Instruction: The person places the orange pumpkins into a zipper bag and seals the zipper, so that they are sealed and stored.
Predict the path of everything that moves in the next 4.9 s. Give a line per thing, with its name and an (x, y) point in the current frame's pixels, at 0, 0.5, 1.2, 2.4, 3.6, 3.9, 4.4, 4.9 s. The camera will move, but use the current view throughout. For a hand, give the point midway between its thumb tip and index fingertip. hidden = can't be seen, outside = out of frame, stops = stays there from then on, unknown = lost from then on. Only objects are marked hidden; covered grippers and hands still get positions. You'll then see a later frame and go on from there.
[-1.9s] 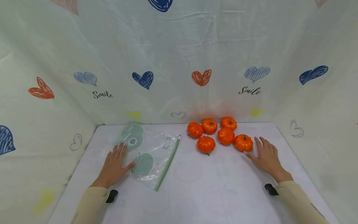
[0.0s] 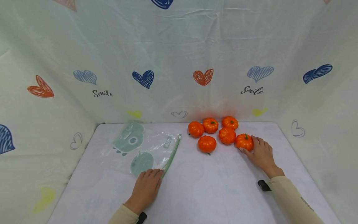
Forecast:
small orange pumpkin: (244, 142) (244, 142) hidden (244, 144) (196, 159) (185, 161) (171, 161) (165, 160)
left hand: (160, 178) (158, 179) (152, 178) (154, 167) (155, 164) (156, 164) (158, 166) (159, 166)

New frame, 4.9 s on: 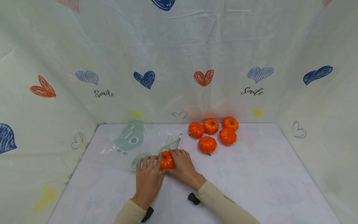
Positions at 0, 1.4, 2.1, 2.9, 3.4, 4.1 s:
small orange pumpkin: (208, 145) (208, 145) (207, 145) (206, 145) (188, 153) (173, 155)
left hand: (160, 166) (161, 165) (165, 161) stops
right hand: (164, 161) (179, 158) (208, 148) (206, 146) (188, 154) (171, 156)

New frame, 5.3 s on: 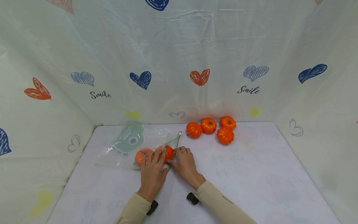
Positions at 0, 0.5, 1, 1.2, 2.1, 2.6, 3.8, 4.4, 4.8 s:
small orange pumpkin: (164, 154) (157, 154) stops
small orange pumpkin: (225, 136) (225, 136) (225, 136) (225, 136) (225, 136) (225, 136) (201, 148) (177, 156) (172, 156)
right hand: (169, 157) (168, 159) (193, 150) (203, 147) (227, 139) (227, 138) (203, 151) (178, 158) (172, 159)

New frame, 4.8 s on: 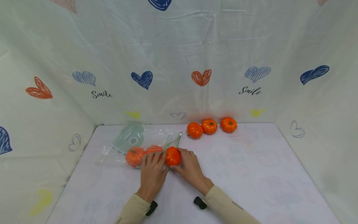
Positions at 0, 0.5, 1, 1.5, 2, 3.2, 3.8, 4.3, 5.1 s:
small orange pumpkin: (173, 157) (167, 157) (162, 158) (158, 158) stops
right hand: (172, 159) (166, 159) (168, 160) (163, 162) (176, 158) (231, 130) (230, 127) (230, 127) (231, 131)

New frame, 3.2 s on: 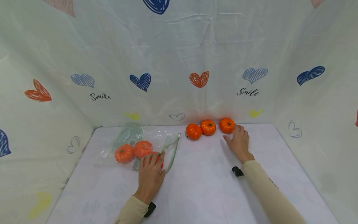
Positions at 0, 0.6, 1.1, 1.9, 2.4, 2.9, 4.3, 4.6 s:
small orange pumpkin: (227, 126) (227, 126) (227, 125) (227, 130) (224, 138) (209, 146) (172, 152) (170, 151)
right hand: (230, 131) (229, 128) (229, 127) (230, 132) (227, 139) (211, 148) (170, 153) (171, 154)

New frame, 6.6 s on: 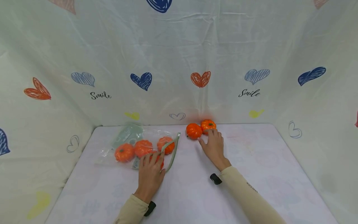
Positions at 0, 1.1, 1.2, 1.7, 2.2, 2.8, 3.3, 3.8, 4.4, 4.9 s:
small orange pumpkin: (209, 126) (209, 127) (208, 127) (208, 127) (208, 128) (216, 136) (210, 146) (192, 156) (178, 156) (174, 153)
right hand: (201, 137) (212, 130) (211, 130) (208, 129) (210, 130) (218, 138) (212, 148) (193, 158) (178, 159) (174, 156)

